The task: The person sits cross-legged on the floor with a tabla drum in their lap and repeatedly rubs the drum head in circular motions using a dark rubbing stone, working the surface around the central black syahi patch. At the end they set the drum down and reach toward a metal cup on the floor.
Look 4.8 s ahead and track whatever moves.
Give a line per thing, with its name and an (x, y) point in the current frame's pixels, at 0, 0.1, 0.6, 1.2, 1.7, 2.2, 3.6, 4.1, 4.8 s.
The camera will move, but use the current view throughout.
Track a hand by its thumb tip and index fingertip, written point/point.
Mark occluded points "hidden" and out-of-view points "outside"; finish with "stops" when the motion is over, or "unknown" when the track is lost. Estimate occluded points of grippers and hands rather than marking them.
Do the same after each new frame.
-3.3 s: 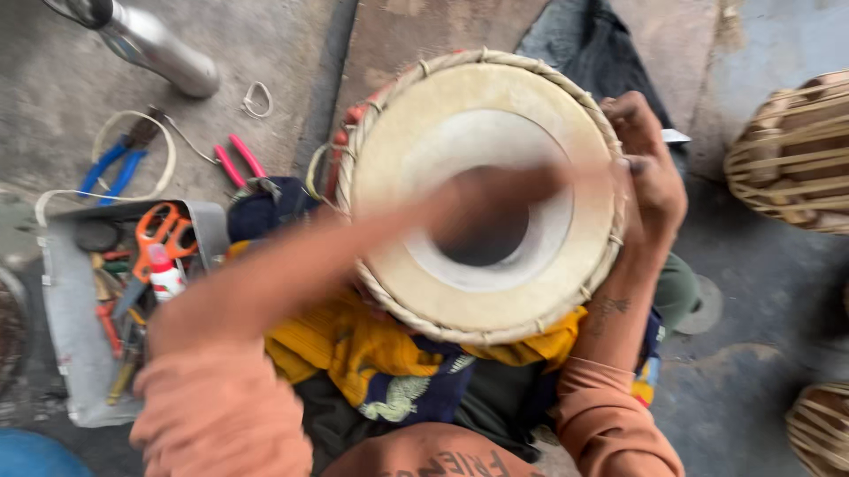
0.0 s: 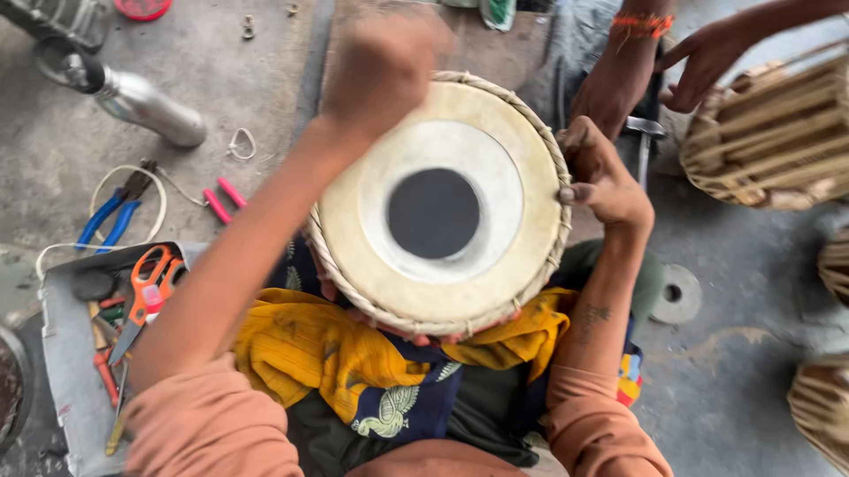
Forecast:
tabla drum with cream head and black patch: (438, 203) (438, 202) (444, 199) (454, 205) (461, 204) (480, 197) (465, 203) (486, 190) (473, 203)
dark rubbing stone: hidden hidden (425, 254) (477, 278) hidden hidden hidden hidden hidden
right hand: (553, 191)/(554, 142) (558, 193)/(558, 142) (451, 237)/(432, 199) (437, 302)/(431, 242) (485, 199)/(503, 190) (446, 271)/(461, 253) (504, 155)/(527, 145) (420, 355)/(428, 326) (411, 341)/(417, 310)

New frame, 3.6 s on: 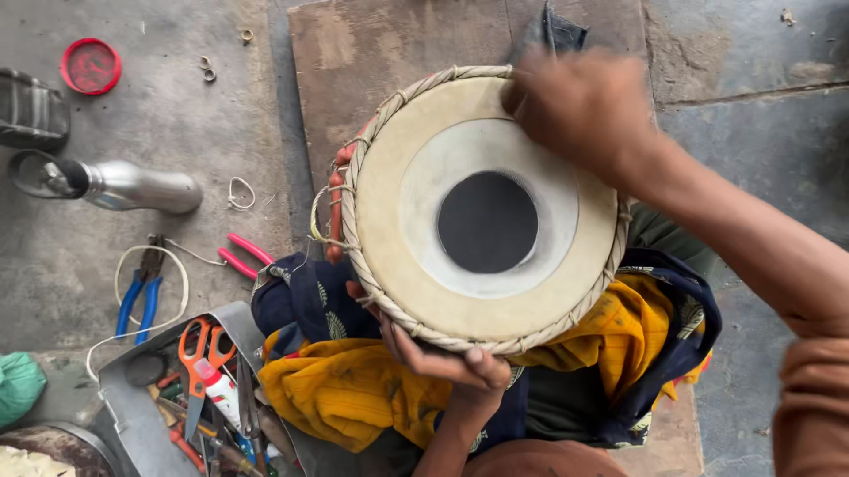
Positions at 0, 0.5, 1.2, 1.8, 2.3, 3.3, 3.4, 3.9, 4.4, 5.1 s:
tabla drum with cream head and black patch: (486, 209) (504, 189) (493, 205) (509, 186) (490, 209) (490, 198) (488, 201) (478, 211) (489, 202) (489, 205)
left hand: (485, 341)/(396, 311) (486, 338)/(406, 314) (485, 342)/(403, 320) (487, 329)/(428, 293) (485, 334)/(426, 295) (518, 326)/(424, 310) (514, 329)/(413, 312) (503, 330)/(403, 317) (502, 324)/(412, 301) (495, 325)/(414, 301)
right hand: (509, 141)/(530, 123) (478, 368)/(478, 337) (466, 356)/(463, 324) (473, 355)/(471, 324) (485, 141)/(506, 116) (452, 264)/(458, 233) (449, 314)/(448, 283) (459, 194)/(475, 165) (476, 238)/(487, 207) (492, 146)/(515, 117)

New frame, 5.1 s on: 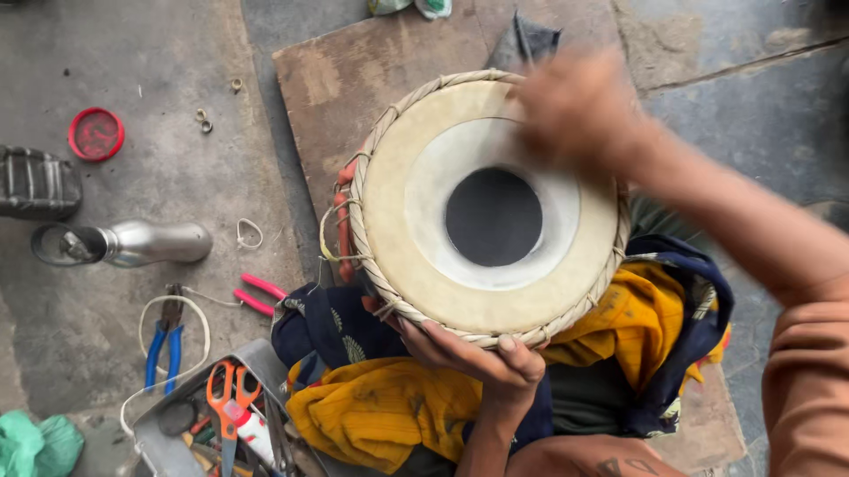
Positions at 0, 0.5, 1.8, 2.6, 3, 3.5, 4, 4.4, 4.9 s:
tabla drum with cream head and black patch: (490, 208) (502, 197) (489, 215) (483, 229) (478, 228) (470, 229) (458, 238) stops
left hand: (513, 329)/(426, 316) (532, 323)/(435, 312) (533, 324)/(432, 324) (518, 316)/(431, 298) (475, 286)/(456, 287) (557, 222)/(551, 238) (553, 243)/(543, 257) (544, 254)/(532, 270) (522, 239)/(509, 257)
right hand: (485, 149)/(504, 117) (466, 263)/(468, 226) (440, 153)/(455, 115) (435, 255)/(396, 217) (649, 57)/(610, 17) (544, 98)/(547, 55) (669, 22)/(644, 34) (672, 19)/(637, 40) (563, 81)/(596, 29)

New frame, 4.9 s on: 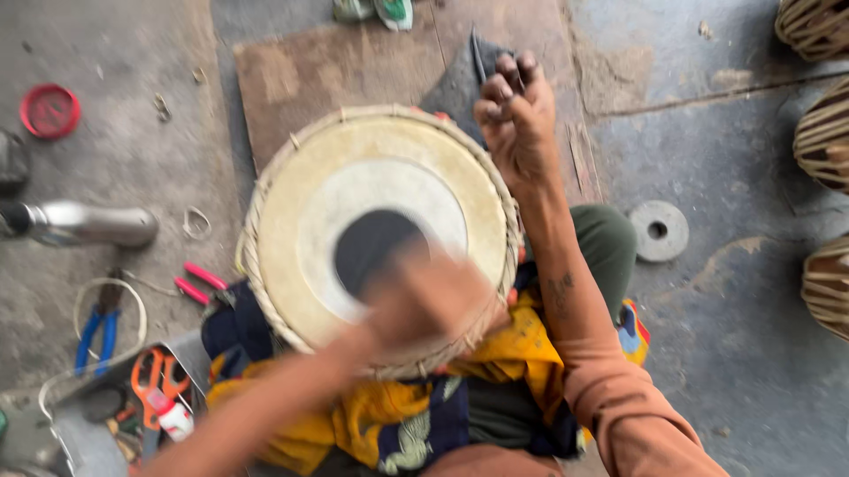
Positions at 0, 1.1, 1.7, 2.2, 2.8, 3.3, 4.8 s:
tabla drum with cream head and black patch: (382, 241) (395, 234) (401, 234) (404, 230) (398, 235) (396, 232) (389, 236)
dark rubbing stone: hidden hidden (301, 159) hidden hidden (252, 153) hidden
left hand: (442, 249)/(426, 267) (368, 202)/(355, 209) (318, 154)/(310, 162) (440, 291)/(430, 296) (434, 230)/(426, 235) (269, 124)/(244, 167) (452, 322)/(434, 334)
right hand: (493, 99)/(526, 52) (472, 136)/(443, 81) (472, 142)/(439, 104) (474, 149)/(437, 102) (471, 147)/(435, 107) (506, 351)/(487, 284) (419, 164)/(402, 84)

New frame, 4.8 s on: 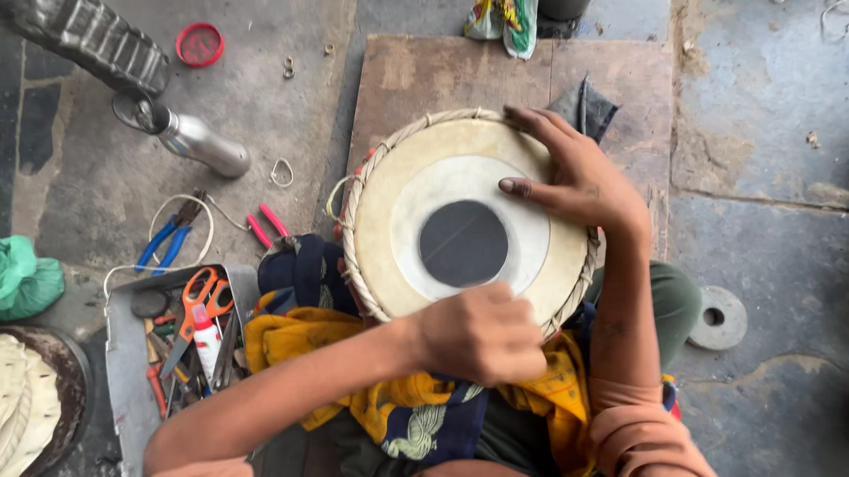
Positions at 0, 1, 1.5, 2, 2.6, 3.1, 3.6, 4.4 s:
left hand: (510, 326)/(491, 331) (535, 335)/(518, 340) (500, 142)/(488, 143) (546, 264)/(535, 266) (501, 117)/(493, 117) (582, 304)/(574, 305) (500, 130)/(495, 128) (508, 302)/(507, 302)
right hand: (521, 174)/(528, 101) (522, 174)/(518, 114) (526, 167)/(527, 109) (544, 148)/(532, 108) (553, 149)/(537, 112) stops

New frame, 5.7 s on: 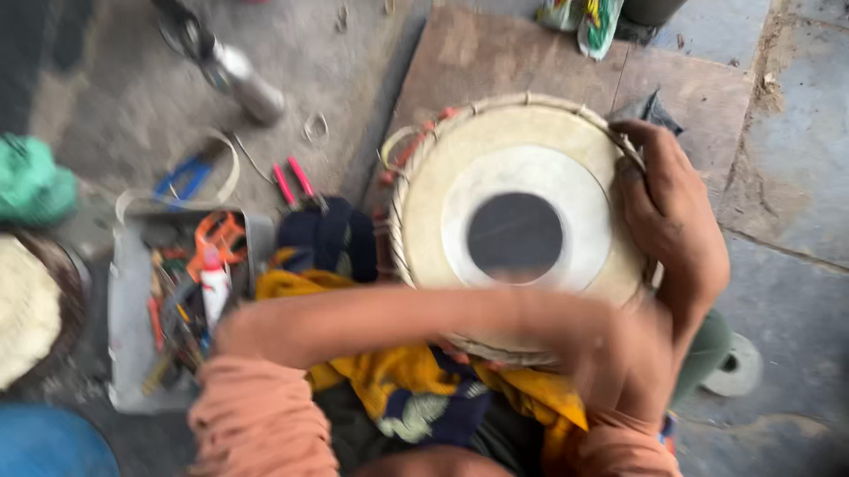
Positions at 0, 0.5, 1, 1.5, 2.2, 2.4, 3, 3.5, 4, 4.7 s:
tabla drum with cream head and black patch: (527, 228) (526, 222) (527, 225) (533, 229) (562, 224) (559, 224) (547, 228) (551, 220) (547, 227) (544, 225)
dark rubbing stone: hidden hidden (495, 237) (531, 276) hidden hidden hidden hidden hidden hidden
left hand: (618, 314)/(627, 319) (555, 213)/(563, 210) (500, 251)/(481, 214) (452, 306)/(404, 239) (522, 334)/(488, 268) (520, 343)/(483, 273) (509, 325)/(479, 270) (505, 324)/(472, 267) (510, 321)/(481, 267) (504, 315)/(479, 262)
right hand: (632, 168)/(633, 127) (638, 162)/(628, 127) (519, 237)/(512, 202) (521, 248)/(522, 227) (545, 231)/(548, 213) (631, 160)/(630, 148) (654, 124)/(648, 134) (494, 295)/(508, 279) (647, 101)/(643, 133) (611, 159)/(614, 141)

